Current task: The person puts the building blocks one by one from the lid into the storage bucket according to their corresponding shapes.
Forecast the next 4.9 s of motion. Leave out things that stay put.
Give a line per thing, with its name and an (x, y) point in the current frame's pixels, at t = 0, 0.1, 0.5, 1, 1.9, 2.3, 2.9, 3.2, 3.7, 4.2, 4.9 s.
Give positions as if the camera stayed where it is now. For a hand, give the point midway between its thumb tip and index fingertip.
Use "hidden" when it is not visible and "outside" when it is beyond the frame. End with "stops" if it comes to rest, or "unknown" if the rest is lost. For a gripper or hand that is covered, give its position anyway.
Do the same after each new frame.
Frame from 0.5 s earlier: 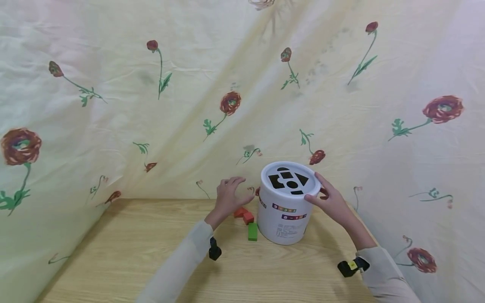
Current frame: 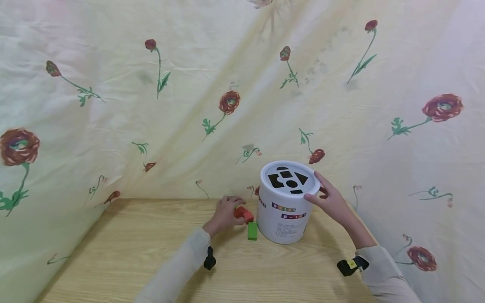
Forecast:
red cube block: (248, 216) (248, 216) (248, 216) (248, 217) (245, 217) (243, 215) (240, 197) (242, 186) (255, 170) (267, 165) (281, 167)
left hand: (254, 211) (255, 213) (256, 216) (259, 217) (256, 219) (254, 218) (250, 199) (253, 187) (265, 169) (277, 164) (290, 165)

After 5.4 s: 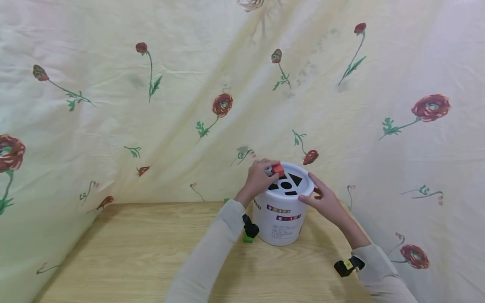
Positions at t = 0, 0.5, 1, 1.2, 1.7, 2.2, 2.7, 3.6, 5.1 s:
left hand: (288, 168) (292, 168) (291, 169) (291, 170) (290, 170) (290, 170) (289, 170) (284, 168) (247, 198)

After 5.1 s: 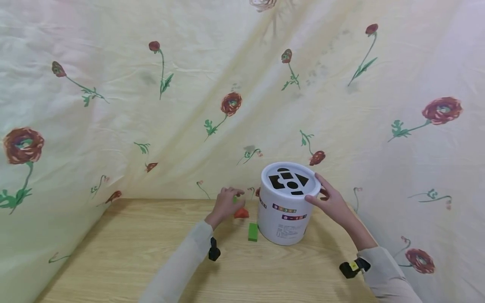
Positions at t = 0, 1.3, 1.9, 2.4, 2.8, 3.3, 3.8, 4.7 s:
red triangular block: (242, 214) (243, 213) (243, 217) (243, 219) (242, 221) (241, 224) (238, 222) (233, 197)
left hand: (253, 197) (252, 212) (252, 217) (253, 221) (252, 224) (252, 226) (249, 227) (247, 197)

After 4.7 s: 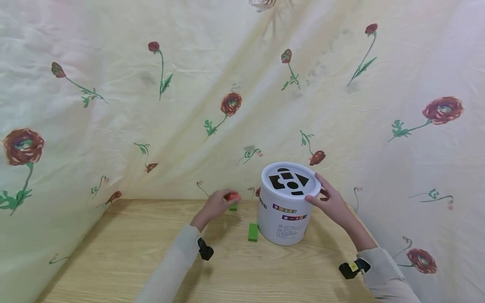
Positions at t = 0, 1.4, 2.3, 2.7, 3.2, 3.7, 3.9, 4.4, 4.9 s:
red triangular block: (233, 197) (274, 166) (289, 173) (296, 174) (295, 175) (297, 178) (298, 178) (302, 170) (303, 170)
left hand: (247, 198) (286, 165) (301, 172) (308, 173) (305, 174) (303, 176) (304, 177) (302, 179) (312, 172)

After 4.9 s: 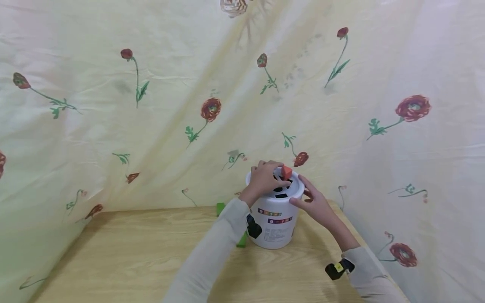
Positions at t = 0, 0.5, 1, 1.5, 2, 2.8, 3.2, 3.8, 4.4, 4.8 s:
left hand: (295, 173) (295, 171) (296, 172) (297, 176) (295, 176) (288, 175) (261, 178) (244, 208) (248, 236) (247, 244)

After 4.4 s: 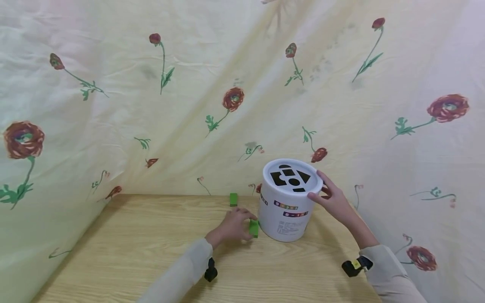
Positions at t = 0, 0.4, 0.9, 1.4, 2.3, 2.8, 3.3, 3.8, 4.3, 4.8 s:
long green rectangular block: (254, 228) (253, 231) (254, 232) (254, 233) (264, 195) (283, 176) (294, 176) (295, 178) (300, 182) (301, 182)
left hand: (263, 229) (261, 236) (263, 238) (266, 237) (274, 198) (291, 175) (299, 171) (302, 173) (308, 177) (308, 176)

